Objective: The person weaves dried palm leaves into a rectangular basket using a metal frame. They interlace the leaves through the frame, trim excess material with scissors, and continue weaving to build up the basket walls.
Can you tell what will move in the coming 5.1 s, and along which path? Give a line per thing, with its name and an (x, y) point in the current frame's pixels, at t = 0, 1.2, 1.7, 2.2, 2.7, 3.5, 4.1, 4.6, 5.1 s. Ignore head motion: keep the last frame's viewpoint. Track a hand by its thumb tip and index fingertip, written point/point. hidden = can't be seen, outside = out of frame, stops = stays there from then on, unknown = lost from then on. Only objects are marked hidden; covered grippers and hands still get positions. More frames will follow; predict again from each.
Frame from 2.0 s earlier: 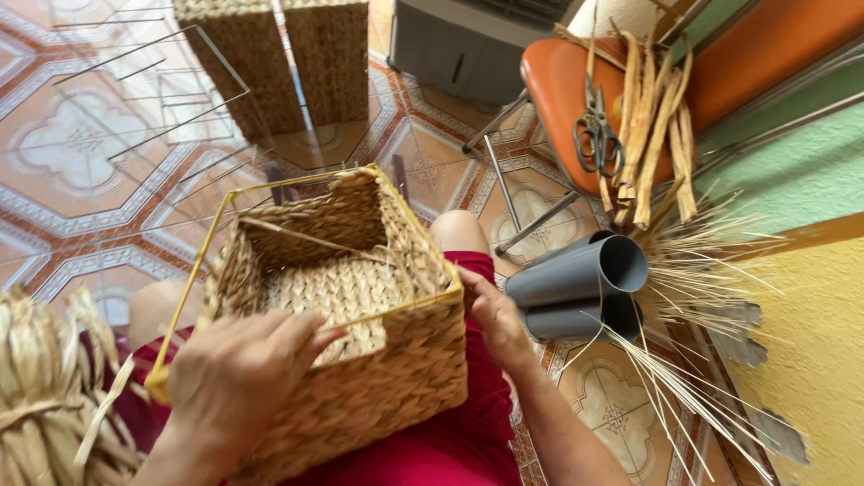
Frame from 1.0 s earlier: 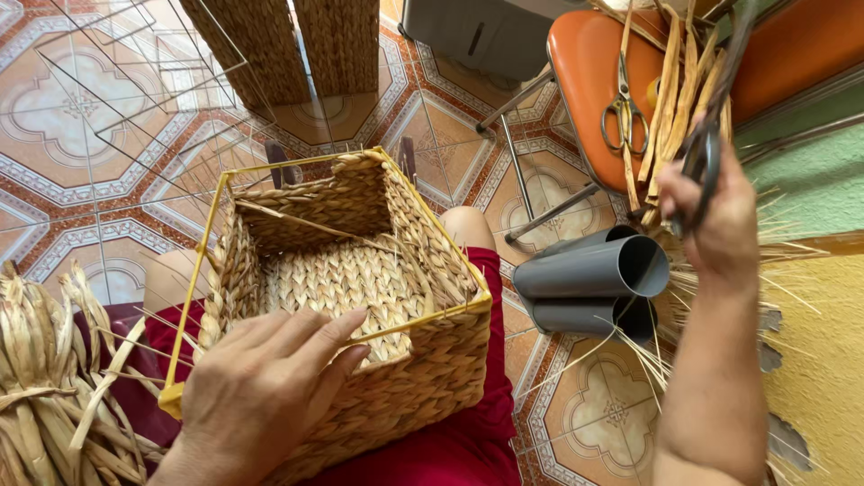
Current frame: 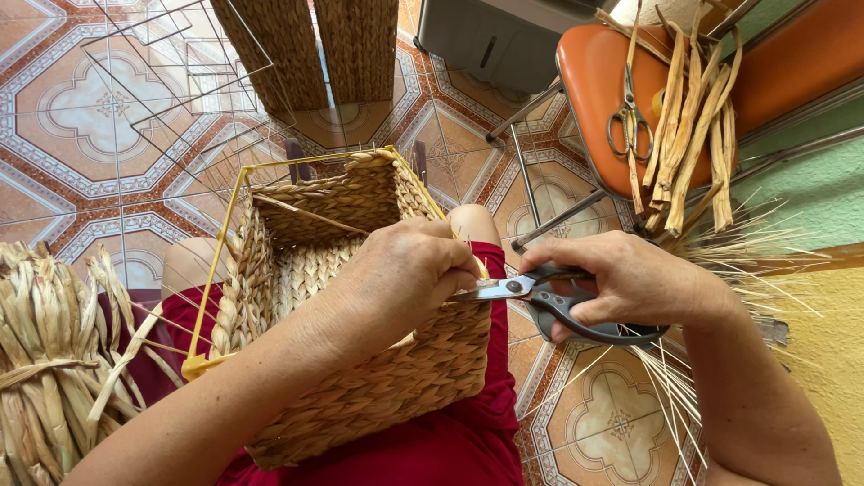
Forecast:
woven basket with yellow wire frame: (348, 300) (342, 293) (348, 301) (342, 315) (333, 313) (296, 355) (389, 245) (403, 217) (393, 247)
large black-handled scissors: (547, 293) (483, 388) (502, 364) (549, 387) (518, 361) (546, 256) (558, 295) (560, 260) (559, 278)
left hand: (469, 281)/(469, 278) (452, 319)/(425, 324) (449, 318)/(432, 319) (437, 335)/(447, 302) (459, 363)/(440, 282) (73, 376)/(140, 382) (200, 166)/(235, 176) (409, 335)/(410, 325) (390, 310)/(385, 304)
right hand: (551, 344)/(512, 265) (494, 381)/(480, 358) (488, 361)/(471, 337) (491, 361)/(526, 333) (467, 358)/(495, 324) (514, 249)/(525, 230) (534, 290)/(554, 280) (541, 261)/(554, 242) (535, 276)/(544, 260)

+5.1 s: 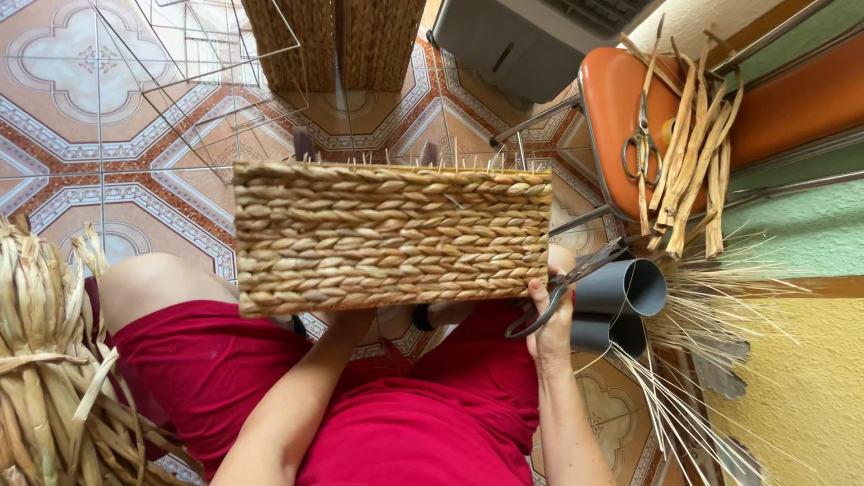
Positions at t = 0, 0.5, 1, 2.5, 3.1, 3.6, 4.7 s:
woven basket with yellow wire frame: (393, 236) (359, 271) (351, 257) (360, 262) (350, 247) (338, 237) (346, 231)
large black-handled scissors: (564, 285) (538, 300) (534, 298) (525, 252) (525, 277) (525, 261) (528, 201)
left hand: (381, 298)/(376, 292) (389, 368)/(390, 360) (387, 241)/(391, 217) (179, 208)/(184, 205) (189, 223)/(172, 218) (456, 199)/(435, 204) (409, 169)/(409, 163)
right hand: (536, 279)/(544, 264) (507, 296)/(520, 278) (502, 292)/(517, 275) (496, 250)/(516, 239) (495, 276)/(514, 260) (496, 270)/(509, 246) (526, 231)/(516, 195)

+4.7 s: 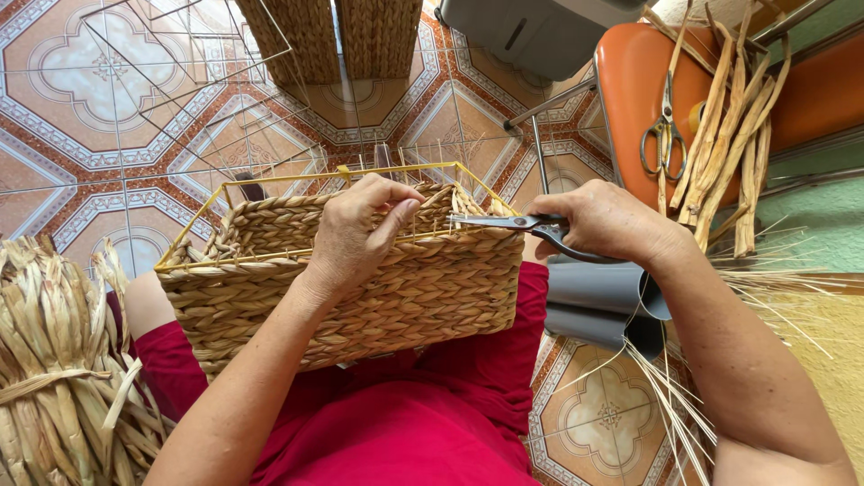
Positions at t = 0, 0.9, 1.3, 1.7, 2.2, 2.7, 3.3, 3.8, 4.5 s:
woven basket with yellow wire frame: (348, 273) (344, 278) (341, 279) (342, 279) (336, 282) stops
large black-handled scissors: (540, 227) (533, 228) (528, 223) (524, 228) (501, 231) (499, 240) (470, 236) (475, 242) (449, 252)
left hand: (412, 204)/(412, 197) (391, 209)/(394, 201) (390, 214)/(393, 205) (381, 250)/(378, 244) (379, 289)/(380, 281) (381, 290)/(380, 284) (384, 291)/(383, 283) (384, 291)/(383, 283) (379, 289)/(384, 261)
right hand: (538, 259)/(528, 218) (525, 270)/(526, 217) (522, 269)/(526, 213) (521, 266)/(527, 230) (503, 271)/(515, 220) (501, 270)/(506, 226) (474, 279)/(487, 222) (482, 275)/(485, 230) (458, 296)/(477, 231)

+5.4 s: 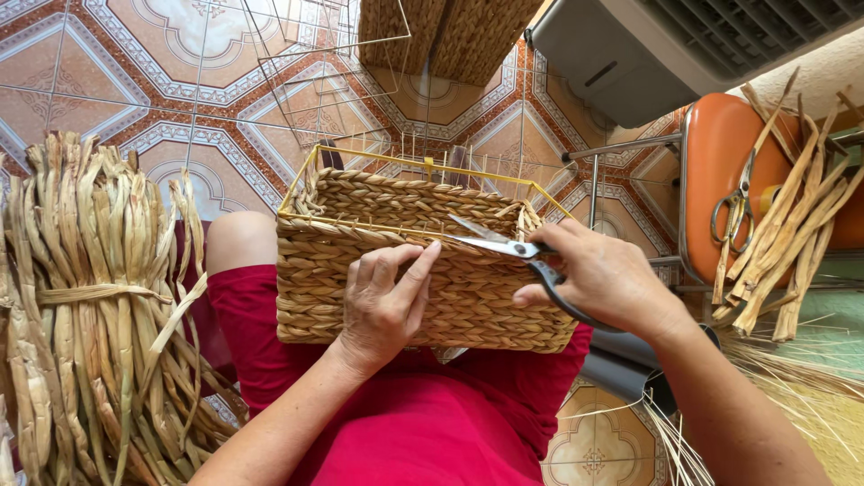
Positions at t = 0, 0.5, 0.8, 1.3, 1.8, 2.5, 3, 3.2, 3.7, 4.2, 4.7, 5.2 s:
woven basket with yellow wire frame: (429, 257) (420, 258) (420, 257) (439, 260) (410, 267) (436, 254) (423, 254) (424, 254) (431, 256) (435, 254) (435, 258) (428, 261)
large black-handled scissors: (533, 258) (497, 249) (496, 248) (698, 219) (723, 228) (736, 220) stops
left hand: (425, 275)/(436, 243) (426, 274)/(433, 239) (424, 274)/(432, 239) (306, 220)/(289, 184) (277, 224)/(275, 213) (300, 226)/(306, 208) (302, 225)/(285, 224) (304, 222)/(289, 215) (344, 232)/(328, 217) (309, 223)/(326, 176) (307, 218)/(324, 202) (442, 238)/(441, 206)
right hand: (515, 301)/(536, 243) (485, 287)/(506, 239) (485, 280)/(505, 243) (666, 218)/(672, 214) (701, 235)/(733, 230) (398, 321)/(399, 265) (363, 304)/(368, 239) (368, 294)/(366, 239) (406, 295)/(398, 256) (417, 302)/(412, 274) (507, 297)/(501, 288) (488, 303)/(501, 264)

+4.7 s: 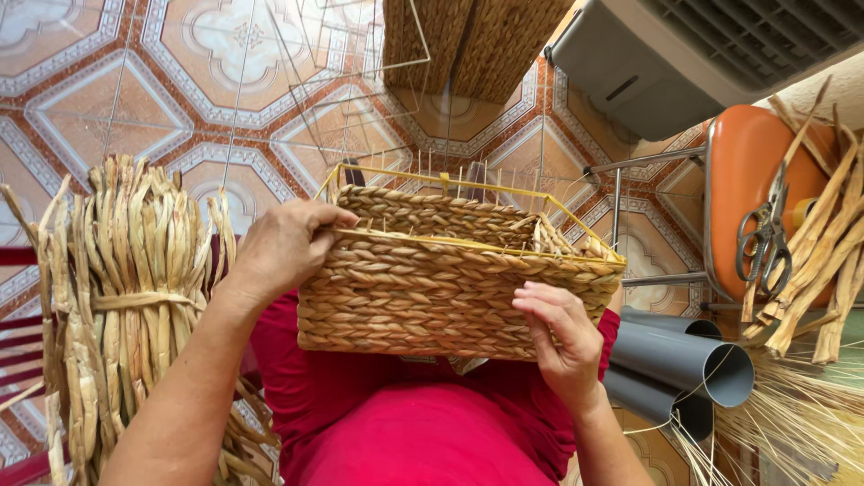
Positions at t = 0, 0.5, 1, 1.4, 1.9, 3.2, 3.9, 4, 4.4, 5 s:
woven basket with yellow wire frame: (455, 270) (441, 274) (434, 271) (429, 266) (426, 268) (448, 268) (450, 271) (452, 269) (451, 268) (419, 275)
large black-handled scissors: (772, 239) (772, 239) (772, 239) (772, 239) (772, 239) (772, 239) (772, 239) (772, 239) (772, 239) (754, 213)
left hand: (333, 232)/(349, 217) (462, 251)/(461, 219) (492, 251)/(466, 253) (524, 253)/(512, 221) (524, 259)/(510, 243) (359, 286)/(350, 233) (344, 273)/(360, 199) (331, 290)/(350, 214) (334, 281)/(340, 200) (290, 266)/(267, 216)
right hand: (527, 308)/(521, 299) (508, 314)/(520, 276) (498, 288)/(512, 253) (566, 296)/(577, 268) (547, 288)/(565, 261) (487, 273)/(500, 217) (430, 281)/(422, 232) (428, 278)/(415, 229) (437, 241)/(430, 209) (741, 240)/(761, 234)

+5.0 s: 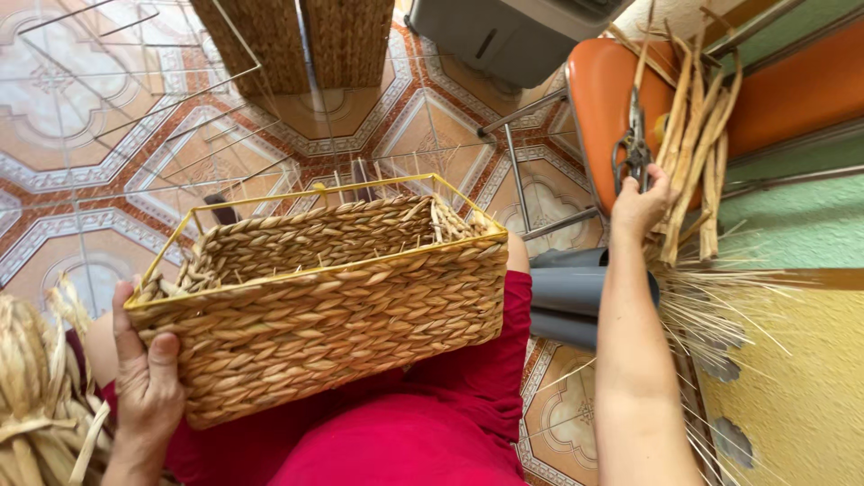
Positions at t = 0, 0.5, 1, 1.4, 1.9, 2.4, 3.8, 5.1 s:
woven basket with yellow wire frame: (324, 297) (362, 273) (352, 276) (348, 276) (345, 280) (347, 274) (347, 274) (354, 269)
large black-handled scissors: (637, 149) (670, 175) (344, 324) (315, 326) (338, 383) (543, 280) (491, 314) (547, 279)
left hand: (168, 331)/(126, 283) (208, 329)/(167, 321) (212, 330)/(199, 331) (212, 332)/(203, 332) (130, 319)/(54, 303) (224, 300)/(130, 256) (405, 303)/(397, 307) (462, 223)/(446, 221)
right hand: (632, 176)/(647, 166) (656, 171)/(675, 148) (377, 342)/(335, 303) (351, 344)/(300, 307) (377, 387)/(330, 359) (529, 301)/(549, 268) (512, 334)/(491, 293) (538, 291)/(543, 267)

